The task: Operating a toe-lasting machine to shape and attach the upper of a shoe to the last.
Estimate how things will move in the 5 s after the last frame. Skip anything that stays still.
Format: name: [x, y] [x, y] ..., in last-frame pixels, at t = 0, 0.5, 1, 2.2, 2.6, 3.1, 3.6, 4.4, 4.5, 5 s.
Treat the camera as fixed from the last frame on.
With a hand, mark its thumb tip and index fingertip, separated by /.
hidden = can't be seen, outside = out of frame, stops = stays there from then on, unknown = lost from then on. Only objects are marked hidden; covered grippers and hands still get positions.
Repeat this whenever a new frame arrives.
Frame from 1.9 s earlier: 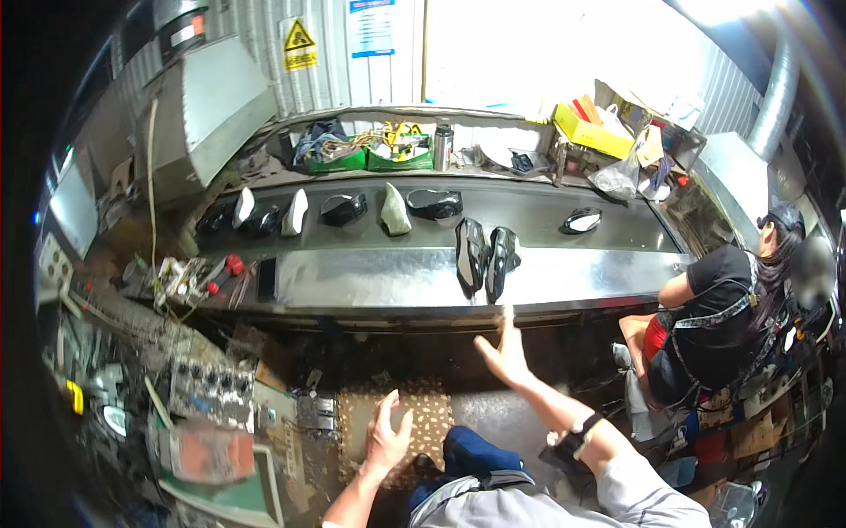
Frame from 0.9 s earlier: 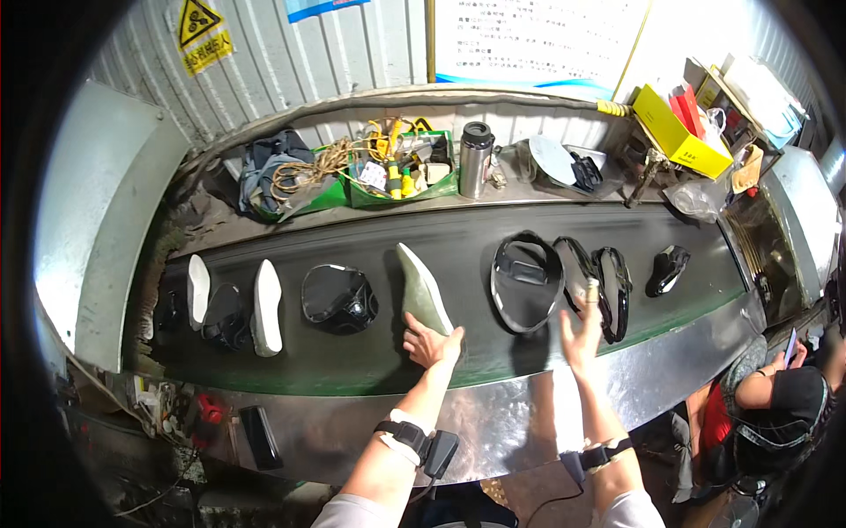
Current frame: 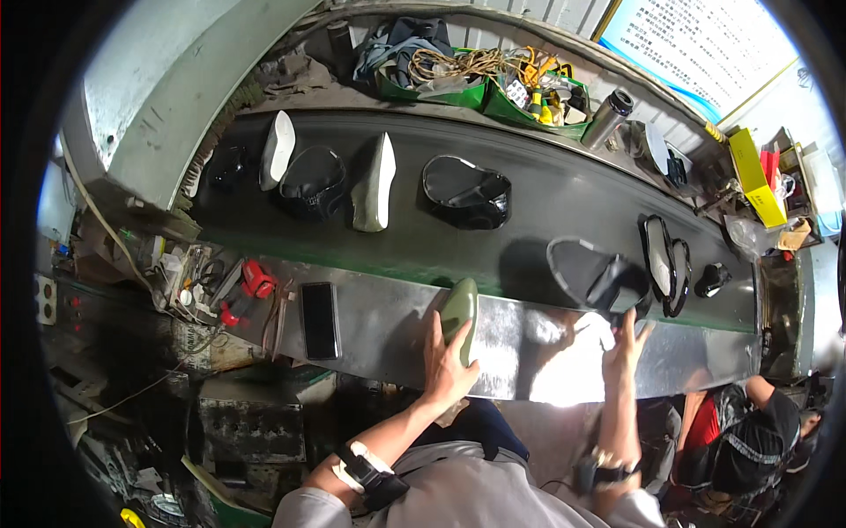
green shoe last: [457, 337] [454, 356] [477, 378] [439, 398] [318, 490] outside [199, 523] [199, 516] stops
glossy black shoe upper: [599, 277] [531, 367] [484, 387] [427, 383] [299, 471] outside [188, 510] [188, 505] stops
left hand: [476, 363]/[467, 319] [479, 362]/[448, 334] [438, 312]/[461, 331] [412, 321]/[399, 321] [243, 429]/[239, 424] outside outside/[196, 525] [197, 527]/[199, 519] stops
right hand: [632, 316]/[641, 308] [570, 402]/[557, 394] [501, 436]/[518, 410] [457, 440]/[486, 382] [317, 461]/[307, 436] outside/[212, 512] [186, 502]/[185, 483] stops

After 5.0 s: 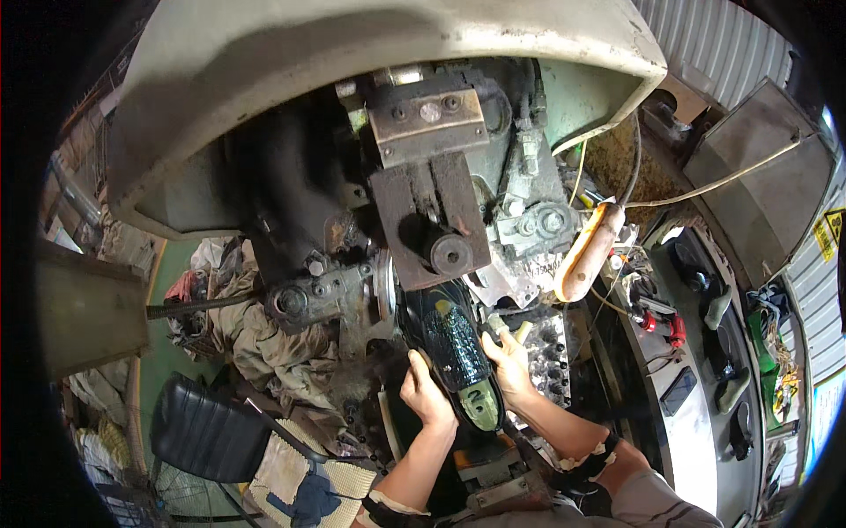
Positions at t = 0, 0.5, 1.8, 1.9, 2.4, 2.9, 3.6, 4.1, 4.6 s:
left hand: [411, 354]/[431, 352] [412, 357]/[435, 357] [419, 362]/[451, 342] [421, 363]/[452, 342] [420, 363]/[446, 345] [419, 374]/[436, 365] [355, 466]/[364, 464] [526, 487]/[532, 449] unknown
right hand: [483, 336]/[480, 323] [487, 334]/[488, 320] [497, 349]/[468, 351] [495, 350]/[469, 349] [491, 352]/[464, 350] [492, 351]/[470, 351] [560, 378]/[550, 372] [604, 454]/[600, 418] [719, 480]/[717, 486]

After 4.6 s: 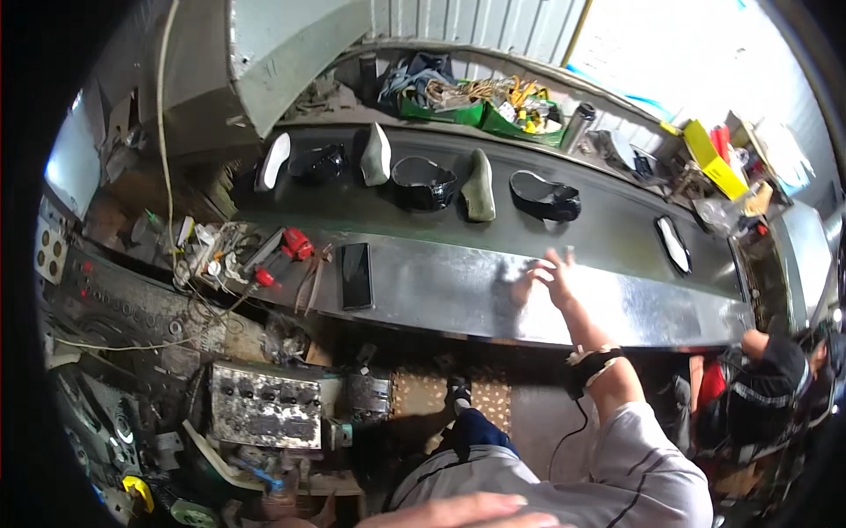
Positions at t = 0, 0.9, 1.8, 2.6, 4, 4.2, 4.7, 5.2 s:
green shoe last: [478, 186] [484, 192] [498, 286] [500, 313] [357, 404] [283, 478] [213, 514] [198, 489]
glossy black shoe upper: [545, 197] [546, 274] [553, 293] [495, 302] [332, 387] [264, 463] [196, 498] [184, 476]
left hand: outside [486, 231]/[469, 213] [511, 347]/[525, 341] [481, 248]/[473, 253] [250, 357]/[248, 365] [172, 457]/[185, 448] [156, 522]/[153, 511] [178, 511]/[185, 502]
right hand: [550, 252]/[563, 250] [583, 298]/[570, 291] [588, 333]/[573, 325] [493, 352]/[530, 315] [354, 367]/[354, 365] [261, 443]/[258, 439] [190, 492]/[184, 481] [176, 469]/[175, 459]

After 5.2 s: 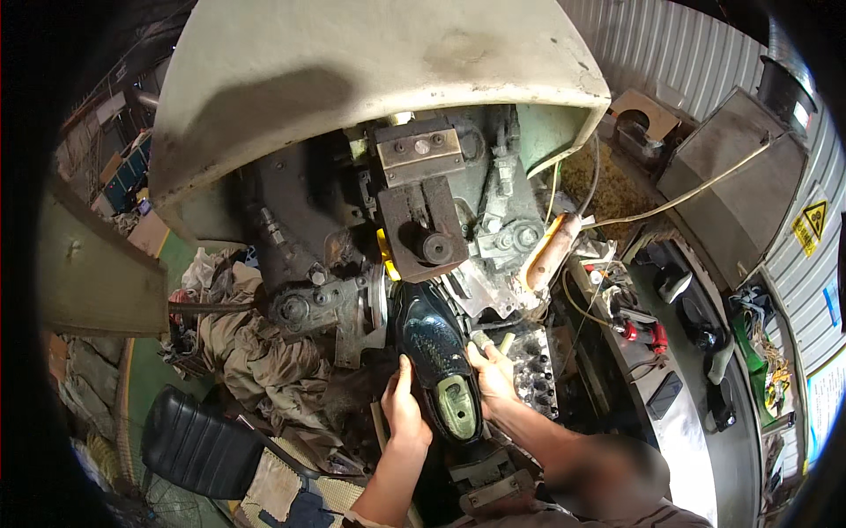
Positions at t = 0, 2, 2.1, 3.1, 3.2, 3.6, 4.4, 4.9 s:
left hand: [402, 358]/[417, 361] [408, 371]/[421, 368] [407, 371]/[419, 368] [444, 450]/[435, 435] [424, 418]/[420, 409] [411, 358]/[428, 353] [402, 356]/[418, 360] [403, 357]/[415, 368]
right hand: [468, 346]/[467, 336] [469, 351]/[461, 346] [471, 350]/[463, 345] [557, 368]/[565, 354] [543, 357]/[550, 338] [474, 343]/[471, 335] stops

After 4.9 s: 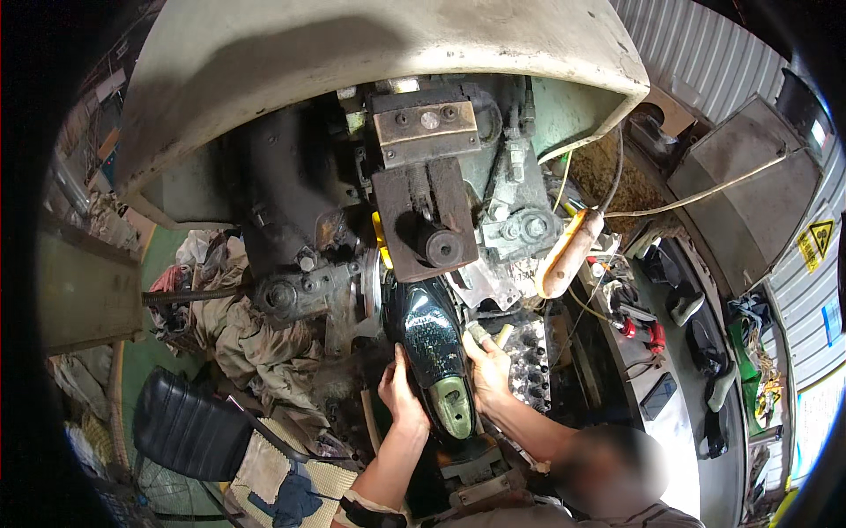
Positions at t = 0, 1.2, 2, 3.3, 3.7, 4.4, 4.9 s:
green shoe last: hidden hidden hidden [682, 485] [713, 494] [717, 524] outside
glossy black shoe upper: hidden hidden hidden [678, 471] [716, 485] [718, 523] outside
glossy black shoe upper: [715, 433] [715, 433] [715, 433] [715, 433] [715, 433] [715, 433] [714, 451]
left hand: [396, 346]/[409, 357] [392, 353]/[407, 352] [436, 468]/[429, 446] [663, 432]/[656, 408] [738, 493]/[748, 466] [661, 466]/[659, 458] [659, 445]/[657, 440]
right hand: [466, 333]/[465, 324] [465, 337]/[460, 333] [552, 359]/[563, 348] [648, 522]/[692, 471] [679, 504]/[669, 489] outside [713, 473]/[709, 473]

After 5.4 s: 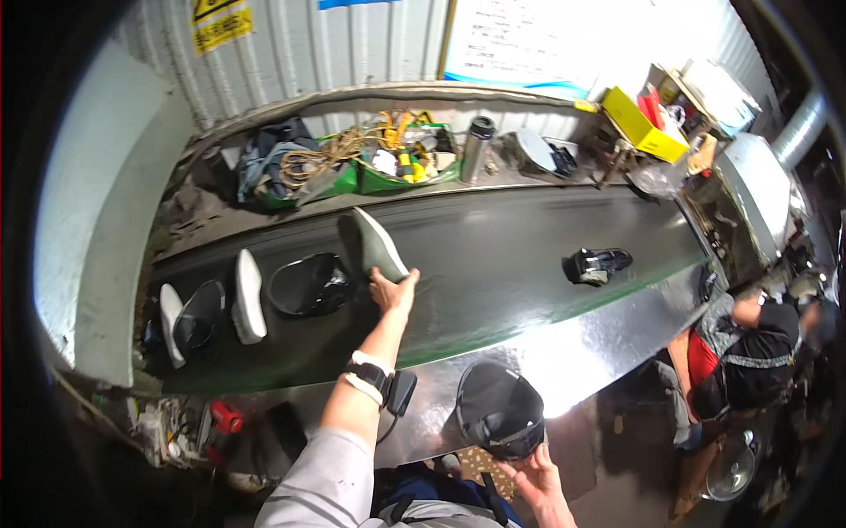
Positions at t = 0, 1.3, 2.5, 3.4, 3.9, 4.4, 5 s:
green shoe last: [379, 247] [446, 416] [442, 468] hidden hidden hidden outside
glossy black shoe upper: [501, 409] [459, 422] [422, 455] hidden hidden hidden outside
left hand: [416, 278]/[372, 270] [416, 373]/[429, 380] [388, 409]/[374, 408] unknown
right hand: [544, 445]/[533, 432] [490, 478]/[485, 466] [468, 462]/[465, 422] unknown

